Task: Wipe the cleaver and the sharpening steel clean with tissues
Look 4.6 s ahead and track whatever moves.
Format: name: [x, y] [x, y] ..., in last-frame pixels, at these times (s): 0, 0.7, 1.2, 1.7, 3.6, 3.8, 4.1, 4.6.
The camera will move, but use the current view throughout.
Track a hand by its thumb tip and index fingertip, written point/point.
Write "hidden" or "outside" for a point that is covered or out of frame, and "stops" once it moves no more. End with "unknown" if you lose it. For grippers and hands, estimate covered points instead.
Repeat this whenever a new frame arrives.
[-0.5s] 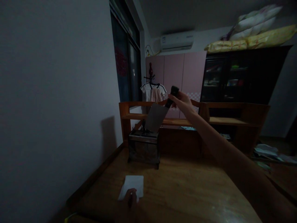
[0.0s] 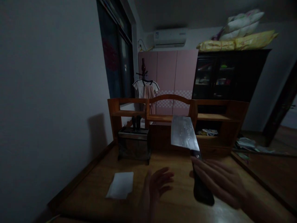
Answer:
steel cleaver with black handle: [187, 140] [197, 176] [184, 166] [179, 162] [186, 149] [188, 148] [182, 156] hidden
white tissue: [121, 185] [121, 185] [121, 185] [121, 185] hidden [165, 155] [165, 159] hidden
left hand: [151, 169]/[166, 169] [187, 171]/[185, 168] [179, 167]/[175, 164] [176, 166]/[172, 161] unknown
right hand: [201, 177]/[194, 173] outside/[219, 222] [217, 178]/[212, 181] [201, 177]/[193, 181] [196, 164]/[194, 162] [196, 164]/[195, 163] [191, 169]/[190, 169] [198, 161]/[194, 166]

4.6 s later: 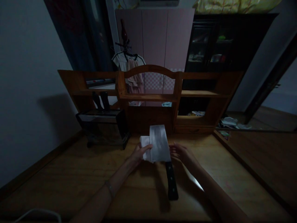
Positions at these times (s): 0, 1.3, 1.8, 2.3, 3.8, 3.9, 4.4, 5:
steel cleaver with black handle: hidden [156, 147] [156, 148] hidden [163, 155] [164, 156] [163, 158] [163, 160]
white tissue: hidden [141, 145] [141, 145] hidden [149, 147] [149, 148] [151, 153] [151, 133]
right hand: [175, 142]/[170, 147] [170, 176]/[161, 160] [168, 167]/[162, 161] [170, 152]/[169, 152] [171, 149]/[170, 149] [170, 150]/[170, 149] [169, 151]/[168, 150] [169, 152]/[168, 152]

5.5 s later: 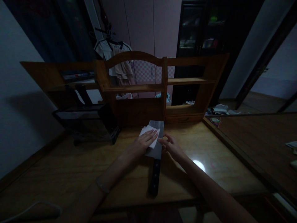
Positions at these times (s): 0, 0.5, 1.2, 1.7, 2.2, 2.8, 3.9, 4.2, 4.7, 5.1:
steel cleaver with black handle: [156, 148] [156, 143] [158, 139] [160, 139] [160, 139] [161, 134] [160, 138] stops
white tissue: [149, 136] [145, 133] [144, 134] [154, 142] [146, 136] [154, 142] [145, 138] [144, 138] stops
left hand: [148, 143]/[160, 136] [142, 142]/[153, 129] [142, 144]/[154, 131] [150, 150]/[165, 144] [141, 146]/[156, 136] [148, 151]/[165, 144] [144, 146]/[155, 136] [143, 144]/[154, 136] [143, 144]/[152, 134] [142, 143]/[152, 134]
right hand: [159, 139]/[160, 138] [160, 135]/[162, 136] [164, 133]/[164, 133] [165, 133]/[166, 135] [166, 133]/[165, 135] [167, 132]/[167, 133] [167, 132]/[166, 134] [167, 132]/[167, 135] stops

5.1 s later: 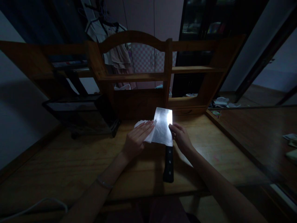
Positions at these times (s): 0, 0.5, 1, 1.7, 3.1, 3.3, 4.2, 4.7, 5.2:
steel cleaver with black handle: [163, 133] [163, 134] [163, 135] [162, 136] [159, 140] stops
white tissue: [145, 130] [146, 131] [146, 131] [146, 131] [145, 127] [140, 125] [139, 122] [152, 129] [150, 127]
left hand: [145, 137]/[156, 127] [147, 137]/[157, 127] [147, 137]/[157, 127] [146, 137]/[158, 128] [145, 135]/[155, 125] [140, 133]/[149, 120] [139, 130]/[146, 117] [153, 140]/[162, 128] [152, 138]/[159, 122]
right hand: [170, 126]/[170, 129] [169, 126]/[169, 129] [170, 126]/[171, 129] [171, 127]/[171, 129] [165, 129]/[164, 133] stops

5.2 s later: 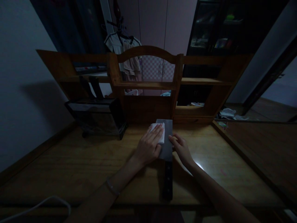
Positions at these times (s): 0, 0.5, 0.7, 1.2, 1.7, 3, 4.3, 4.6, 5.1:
steel cleaver with black handle: [165, 147] [163, 149] [162, 149] [163, 151] [160, 151] [159, 153] [166, 140] [167, 142] [169, 142]
white tissue: [158, 133] [157, 133] [153, 130] [155, 132] [154, 131] [152, 131] [152, 132] [157, 133] [157, 138]
left hand: [159, 144]/[166, 129] [159, 145]/[167, 130] [155, 140]/[161, 127] [162, 142]/[168, 129] [150, 139]/[157, 125] [149, 140]/[158, 125] [147, 139]/[156, 126] [152, 141]/[162, 127] [152, 146]/[169, 137]
right hand: [170, 136]/[169, 139] [167, 139]/[165, 139] [168, 139]/[165, 139] [166, 141]/[164, 140] [166, 141]/[163, 141] [164, 143]/[161, 143] [176, 135]/[173, 135] stops

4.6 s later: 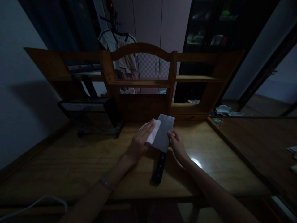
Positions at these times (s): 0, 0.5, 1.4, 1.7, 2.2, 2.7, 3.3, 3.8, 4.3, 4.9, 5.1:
steel cleaver with black handle: [162, 139] [164, 139] [165, 137] [165, 136] [162, 140] [156, 151] [156, 152] [155, 152] [155, 153] [157, 146] [158, 146]
white tissue: [152, 131] [153, 135] [157, 138] [148, 129] [148, 132] [149, 132] [154, 131] [148, 130] [149, 131] [144, 128] [146, 127]
left hand: [148, 139]/[157, 125] [148, 143]/[164, 134] [155, 146]/[169, 140] [143, 137]/[153, 124] [144, 138]/[153, 126] [150, 141]/[161, 129] [150, 138]/[160, 127] [142, 136]/[149, 125] [145, 138]/[154, 126] [140, 135]/[146, 123] [141, 136]/[146, 120]
right hand: [169, 132]/[168, 133] [171, 131]/[170, 133] [173, 131]/[171, 133] [173, 130]/[172, 132] [170, 132]/[168, 134] [158, 139]/[157, 140] [157, 140]/[156, 140] [158, 139]/[158, 141] [157, 140]/[156, 141] [163, 136]/[162, 137] [162, 136]/[162, 137]

